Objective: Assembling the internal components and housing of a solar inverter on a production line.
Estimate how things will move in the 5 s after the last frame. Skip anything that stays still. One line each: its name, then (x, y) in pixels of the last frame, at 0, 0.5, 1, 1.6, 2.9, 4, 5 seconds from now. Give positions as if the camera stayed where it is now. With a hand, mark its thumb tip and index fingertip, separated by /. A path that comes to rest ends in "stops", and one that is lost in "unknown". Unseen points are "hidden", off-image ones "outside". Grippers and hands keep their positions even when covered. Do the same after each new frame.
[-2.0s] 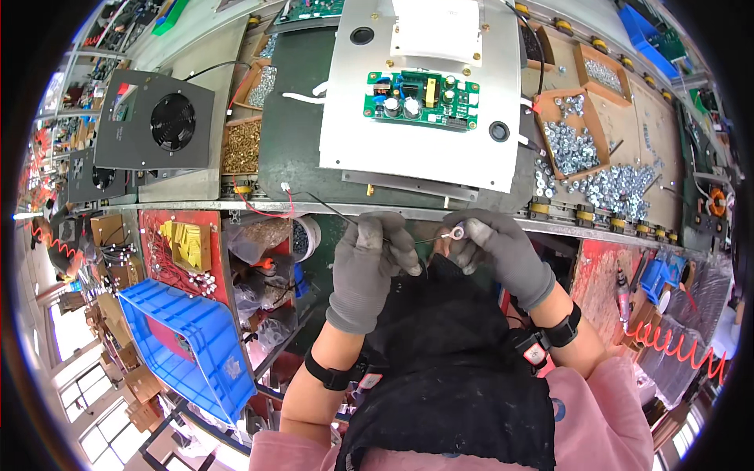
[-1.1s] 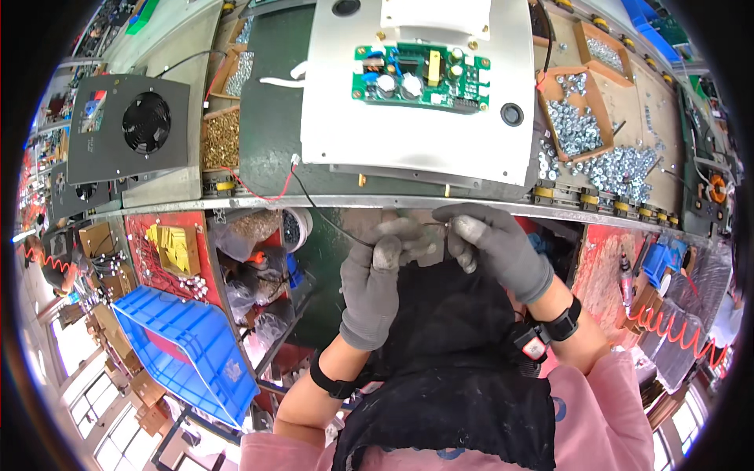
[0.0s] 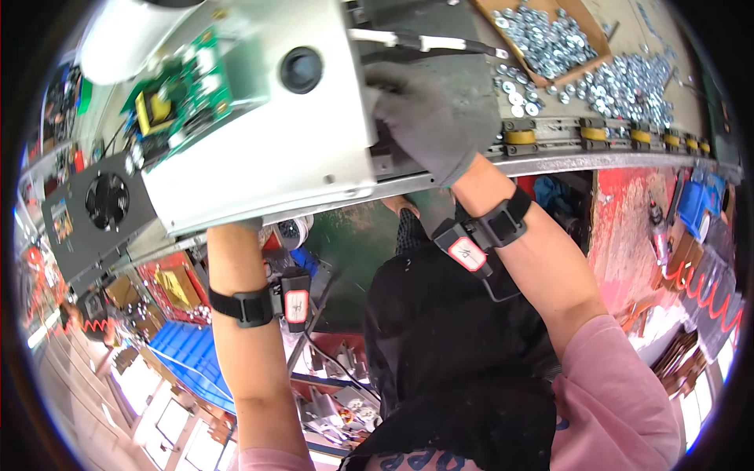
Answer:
silver metal panel with circuit board: (212, 88) (183, 80) (185, 76) (180, 74) (203, 60) (193, 66) (199, 57)
left hand: (273, 147)/(262, 118) (289, 147)/(275, 115) (296, 157)/(290, 128) (281, 144)/(270, 114) (336, 185)/(317, 136) (321, 181)/(317, 129) (328, 182)/(321, 148)
right hand: (350, 98)/(348, 83) (346, 122)/(338, 96) (347, 128)/(340, 107) (334, 132)/(339, 111) (351, 137)/(342, 128) (349, 124)/(358, 127) (358, 117)/(357, 119)

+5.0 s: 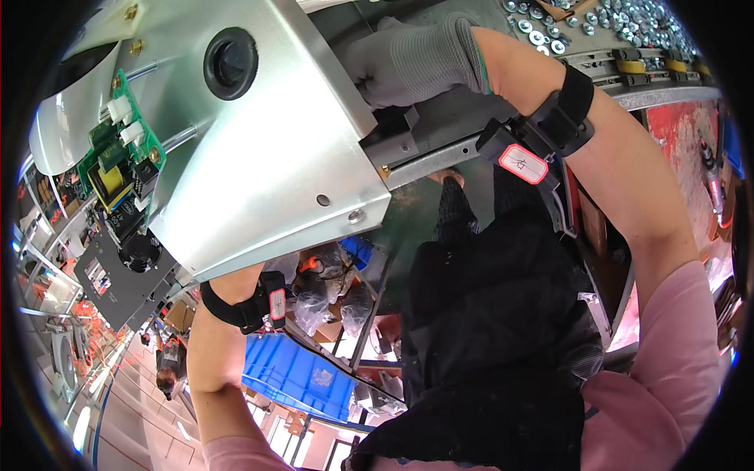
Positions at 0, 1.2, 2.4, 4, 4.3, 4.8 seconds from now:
left hand: (344, 178)/(325, 144) (361, 175)/(327, 143) (343, 175)/(317, 145) (353, 185)/(329, 142) (349, 178)/(324, 140) (344, 172)/(323, 140)
right hand: (360, 97)/(361, 99) (356, 119)/(346, 118) (354, 112)/(366, 98) (357, 119)/(358, 115) (353, 120)/(372, 91) (354, 113)/(370, 92)

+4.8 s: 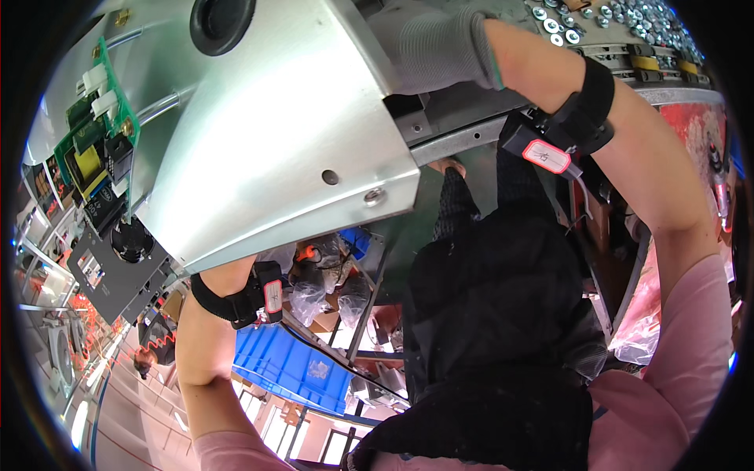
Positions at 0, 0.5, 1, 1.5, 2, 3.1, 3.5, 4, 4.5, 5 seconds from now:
silver metal panel with circuit board: (153, 77) (157, 75) (165, 82) (154, 90) (164, 82) (161, 89) (159, 93) (152, 93) (148, 96) (142, 99)
left hand: (348, 155)/(327, 118) (353, 155)/(329, 118) (373, 159)/(337, 124) (344, 149)/(322, 122) (354, 145)/(327, 118) (349, 149)/(334, 107) (329, 162)/(328, 116) (341, 156)/(329, 113) (350, 153)/(329, 115) (341, 151)/(321, 112)
right hand: (361, 92)/(378, 73) (351, 101)/(385, 70) (366, 98)/(372, 86) (353, 102)/(365, 67) (365, 99)/(369, 86) (366, 101)/(369, 83) (358, 98)/(381, 70) (363, 93)/(392, 72) (372, 84)/(393, 73) (352, 98)/(360, 77)

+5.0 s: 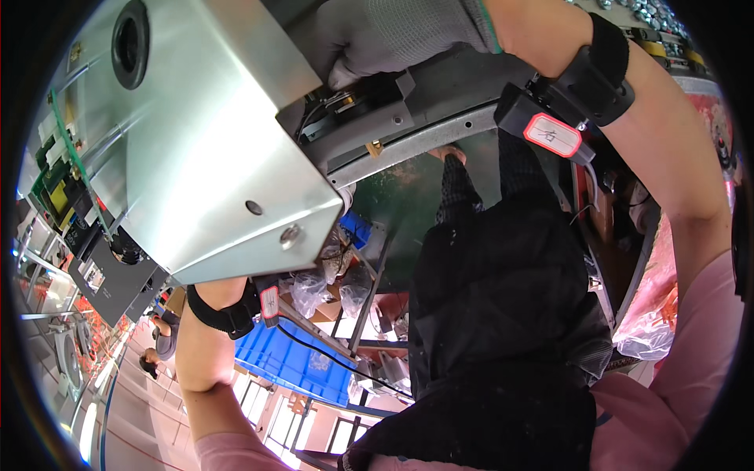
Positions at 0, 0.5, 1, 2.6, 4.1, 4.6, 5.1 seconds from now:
silver metal panel with circuit board: (118, 112) (117, 107) hidden hidden (118, 72) (145, 69) (106, 42)
right hand: (336, 89)/(346, 66) (334, 100)/(350, 60) (351, 68)/(369, 38) unknown

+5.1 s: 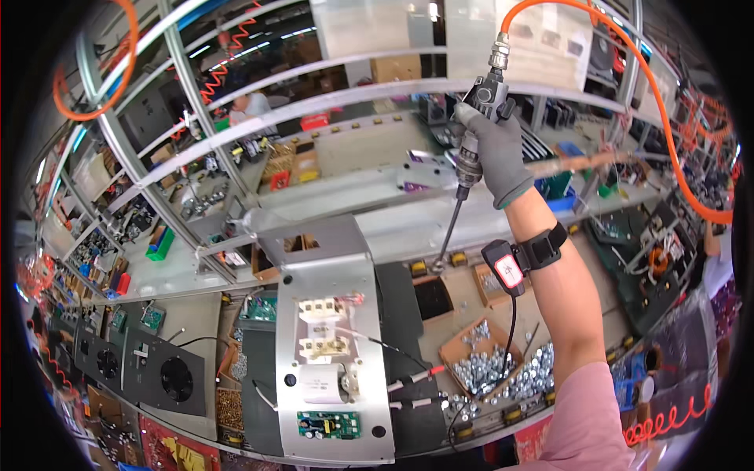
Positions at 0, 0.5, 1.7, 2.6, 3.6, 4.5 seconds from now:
red and black wire with white connector: hidden hidden outside (232, 430) (291, 401) hidden
grey pneumatic wrench with long socket shaft: (470, 159) (422, 101) (424, 131) hidden hidden hidden
left hand: outside outside outside (214, 424)/(214, 418) (267, 419)/(262, 414) unknown
right hand: (461, 106)/(466, 109) (407, 100)/(432, 86) (414, 130)/(415, 107) (322, 466)/(299, 450) outside (414, 423)/(412, 418)

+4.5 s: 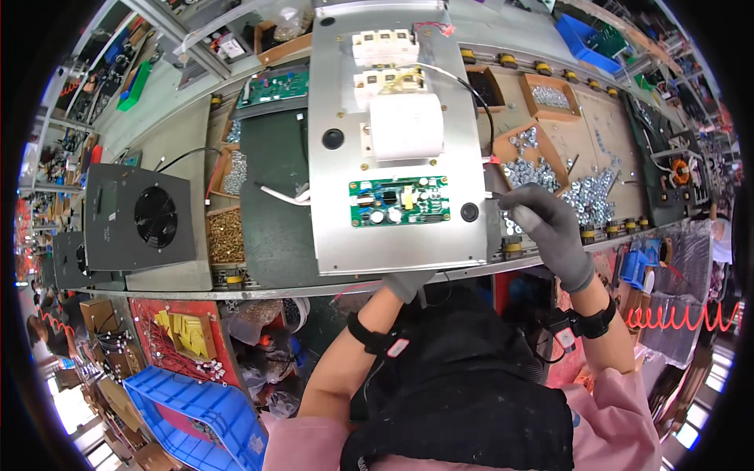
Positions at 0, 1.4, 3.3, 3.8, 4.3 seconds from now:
red pneumatic screwdriver: hidden hidden hidden (616, 295) (575, 294)
right hand: (519, 212)/(510, 206) (471, 202)/(465, 175) (583, 177)/(590, 167) (569, 289)/(565, 289) (583, 297)/(586, 293)

